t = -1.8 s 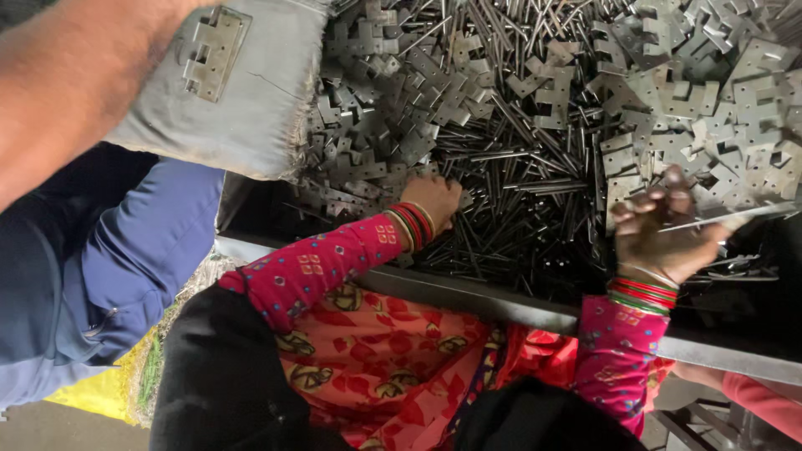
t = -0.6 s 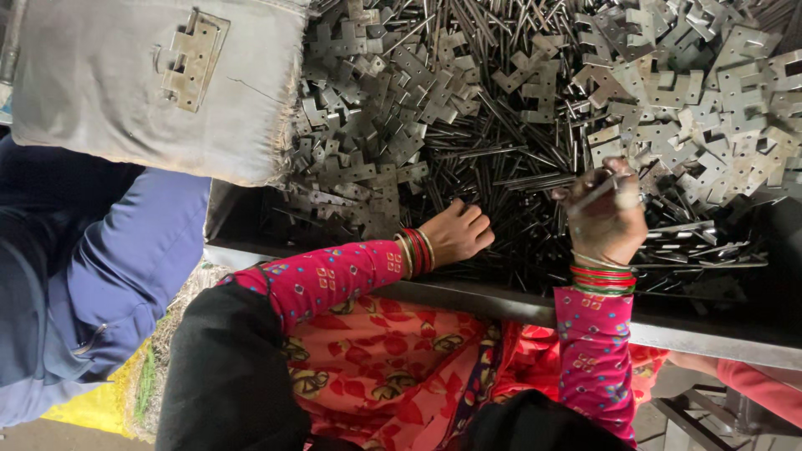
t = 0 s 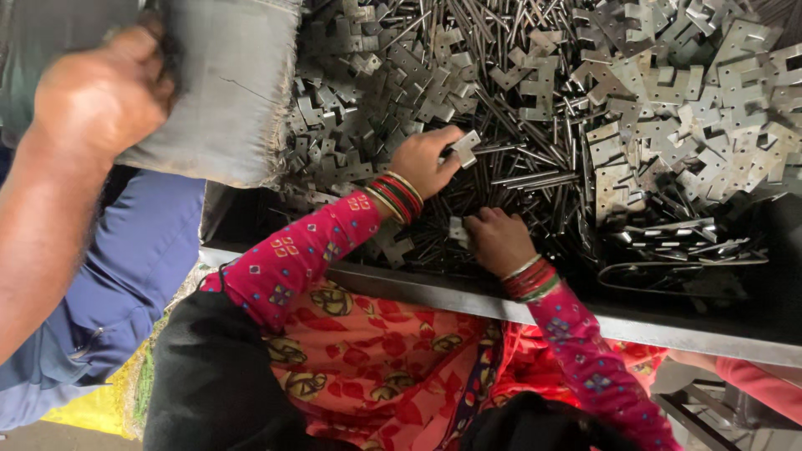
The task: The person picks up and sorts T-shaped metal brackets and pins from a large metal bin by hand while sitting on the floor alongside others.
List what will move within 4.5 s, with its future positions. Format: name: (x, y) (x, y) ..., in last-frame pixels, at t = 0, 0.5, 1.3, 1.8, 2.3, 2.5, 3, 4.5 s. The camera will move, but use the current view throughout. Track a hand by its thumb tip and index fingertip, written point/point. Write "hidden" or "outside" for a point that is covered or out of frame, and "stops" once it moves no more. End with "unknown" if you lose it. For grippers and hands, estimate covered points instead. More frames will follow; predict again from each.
notched metal hinge plate: (465, 148) (463, 149) (469, 105) (323, 79) (147, 49) (147, 49) hidden hidden
notched metal hinge plate: (460, 231) (564, 210) (478, 100) (335, 77) (166, 49) (166, 49) hidden hidden
thin metal pin: (567, 189) (542, 183) hidden hidden hidden hidden hidden hidden
notched metal hinge plate: hidden hidden hidden hidden (639, 179) (697, 201) (469, 220) hidden
left hand: (460, 157)/(462, 141) (454, 142)/(463, 134) (442, 160)/(463, 126) (152, 23)/(141, 14) (402, 118)/(386, 103) (423, 150)/(408, 133) (418, 146)/(420, 130) (135, 25)/(122, 13)
right hand: (469, 236)/(469, 222) (562, 200)/(543, 189) (606, 191)/(625, 179) (592, 200)/(615, 199) (620, 180)/(639, 179) (760, 180)/(718, 161) (469, 235)/(478, 220) (593, 185)/(625, 165)

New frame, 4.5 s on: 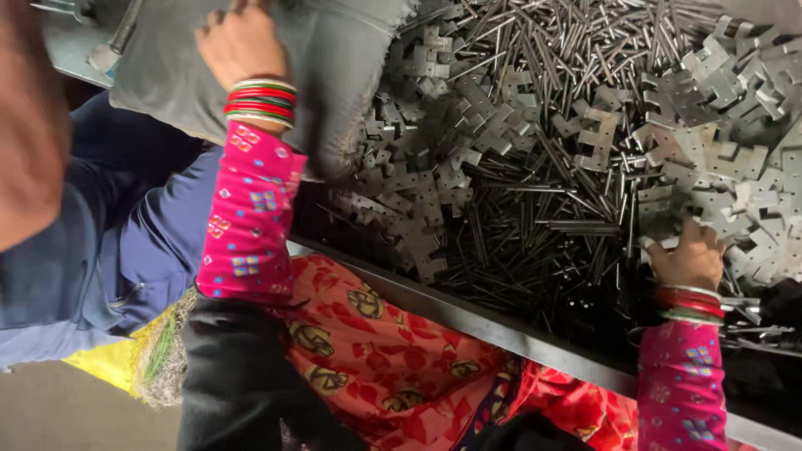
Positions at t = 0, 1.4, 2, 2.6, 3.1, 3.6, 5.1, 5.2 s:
notched metal hinge plate: hidden (478, 153) (522, 161) (510, 161) (506, 161) (543, 200) hidden hidden
notched metal hinge plate: hidden (647, 215) (709, 227) (524, 189) (679, 219) (540, 227) hidden hidden
notched metal hinge plate: hidden hidden hidden hidden hidden hidden (596, 235) (552, 211)
left hand: (255, 18)/(247, 6) (470, 192)/(475, 159) (497, 115)/(524, 133) (508, 173)/(512, 161) (507, 172)/(503, 163) (518, 232)/(531, 197) (468, 181)/(465, 154) (461, 171)/(462, 158)
right hand: (645, 244)/(684, 230) (647, 230)/(665, 220) (736, 236)/(741, 239) (529, 206)/(533, 181) (644, 197)/(649, 193) (547, 218)/(542, 193) (608, 205)/(601, 213) (536, 211)/(556, 209)

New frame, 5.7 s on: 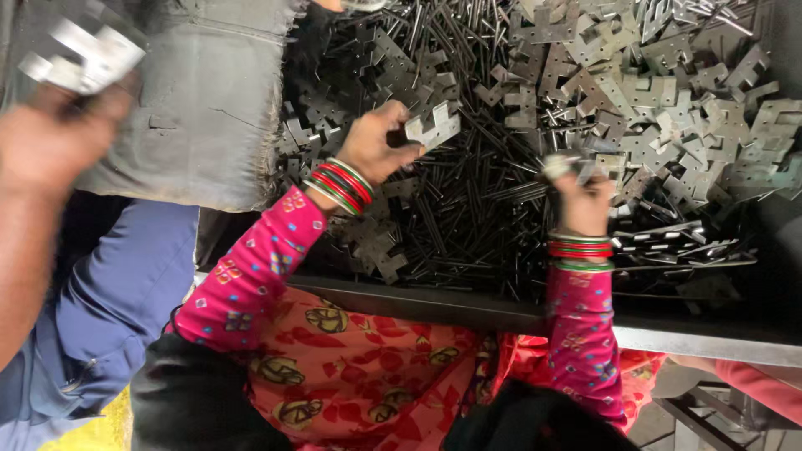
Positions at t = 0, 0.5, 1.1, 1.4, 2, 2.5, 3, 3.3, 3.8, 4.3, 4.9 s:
notched metal hinge plate: (432, 127) (391, 119) (488, 172) (360, 73) (148, 88) (148, 88) (148, 88) hidden hidden hidden hidden
notched metal hinge plate: (579, 170) (600, 193) (508, 182) (366, 70) (163, 91) (163, 91) (163, 91) hidden hidden hidden hidden
notched metal hinge plate: hidden hidden hidden hidden (556, 183) (655, 191) (584, 143) (640, 183) (461, 140) (179, 72) (184, 77)
notched metal hinge plate: hidden hidden hidden hidden hidden hidden (426, 190) (368, 104) (453, 148) (177, 75) (166, 79)
left hand: (418, 148)/(405, 129) (394, 102)/(398, 105) (472, 208)/(480, 169) (338, 115)/(344, 88) (356, 119)/(345, 104) (348, 150)/(346, 150) (431, 160)/(421, 160) (364, 87)/(378, 91) (440, 181)/(437, 141) (160, 99)/(145, 77) (428, 214)/(414, 198)
right hand: (555, 162)/(567, 154) (556, 194)/(568, 182) (526, 199)/(495, 179) (583, 181)/(594, 167) (585, 180)/(593, 173) (665, 211)/(653, 182) (579, 147)/(597, 141) (672, 161)/(669, 159) (489, 210)/(475, 192) (493, 263)/(503, 249) (504, 255)/(512, 248)

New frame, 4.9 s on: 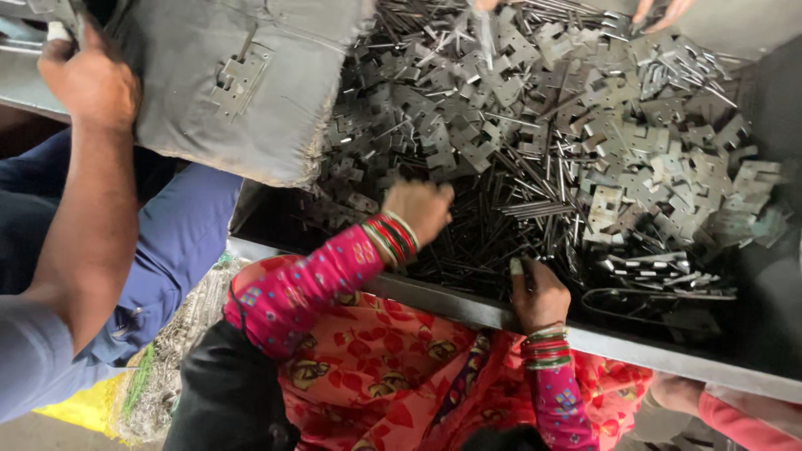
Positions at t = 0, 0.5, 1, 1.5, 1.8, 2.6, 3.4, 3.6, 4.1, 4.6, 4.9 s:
U-shaped wire hook tool: (639, 304) (639, 304) (639, 304) (639, 304) (646, 306) (627, 288) (582, 293) (653, 266) (646, 250) (640, 238) (626, 213)
left hand: (450, 218)/(438, 203) (487, 286)/(467, 286) (483, 277)/(469, 271) (484, 278)/(474, 271) (483, 277)/(476, 270) (521, 291)/(533, 264) (544, 294)/(580, 256) (566, 276)/(605, 256) (655, 249)/(669, 234) (579, 206)/(607, 191) (551, 191)/(596, 169)
right hand: (515, 264)/(523, 260) (514, 260)/(521, 256) (671, 281)/(682, 282) (690, 284)/(706, 290) (724, 284)/(737, 294) (690, 282)/(664, 249) (753, 313)/(767, 310) (757, 325)/(764, 328) (759, 328)/(749, 334) (768, 330)/(759, 340) (763, 329)/(756, 342)

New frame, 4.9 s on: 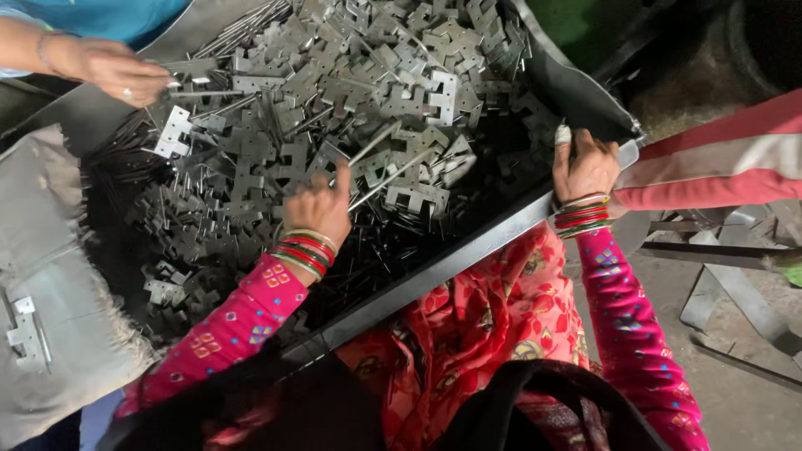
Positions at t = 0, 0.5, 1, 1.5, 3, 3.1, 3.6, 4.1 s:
U-shaped wire hook tool: (373, 175) (423, 163) (338, 224) (406, 241) (363, 219) (359, 221) (204, 270) hidden
left hand: (332, 203)/(339, 159) (404, 193)/(413, 166) (297, 253)/(302, 215) (369, 246)/(378, 225) (199, 383)/(198, 373) (189, 382)/(187, 379) (175, 395)/(169, 399) (170, 408)/(162, 414)
right hand: (561, 134)/(572, 144) (560, 140)/(571, 141) (555, 138)/(565, 142) (560, 133)/(570, 134) (369, 246)/(367, 242) (365, 250)/(362, 242) (235, 281)/(245, 266) (250, 290)/(204, 295)

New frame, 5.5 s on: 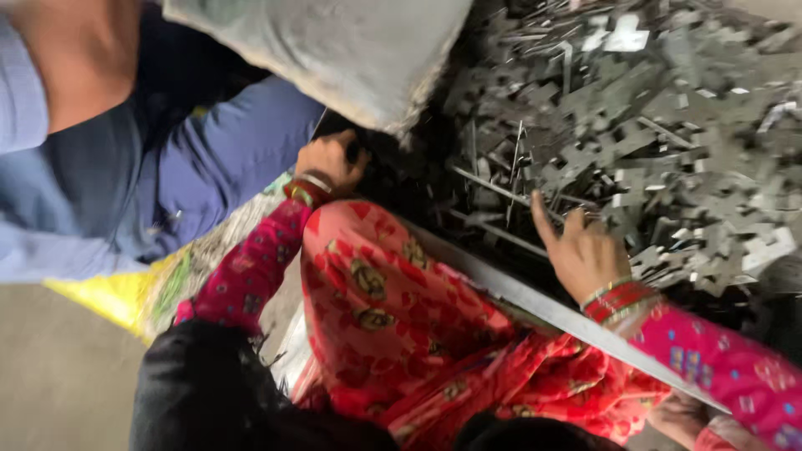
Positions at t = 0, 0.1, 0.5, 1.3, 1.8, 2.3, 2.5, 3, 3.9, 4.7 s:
U-shaped wire hook tool: (508, 213) (520, 223) (540, 213) (541, 240) (651, 297) (779, 364) stops
left hand: (367, 153)/(354, 144) (368, 155)/(354, 147) (367, 154)/(353, 148) (366, 145)/(353, 139) (373, 144)/(365, 140) (383, 143)/(372, 130) (382, 147)/(368, 138) (437, 191)/(416, 186) (428, 183)/(413, 177) (447, 169)/(437, 163)
right hand: (578, 235)/(538, 193) (599, 249)/(561, 203) (604, 266)/(596, 212) (578, 317)/(603, 274) (667, 311)/(754, 326) (634, 312)/(658, 312) (634, 309)/(659, 308) (620, 306)/(646, 304) (629, 298)/(656, 299) (662, 163)/(695, 174)

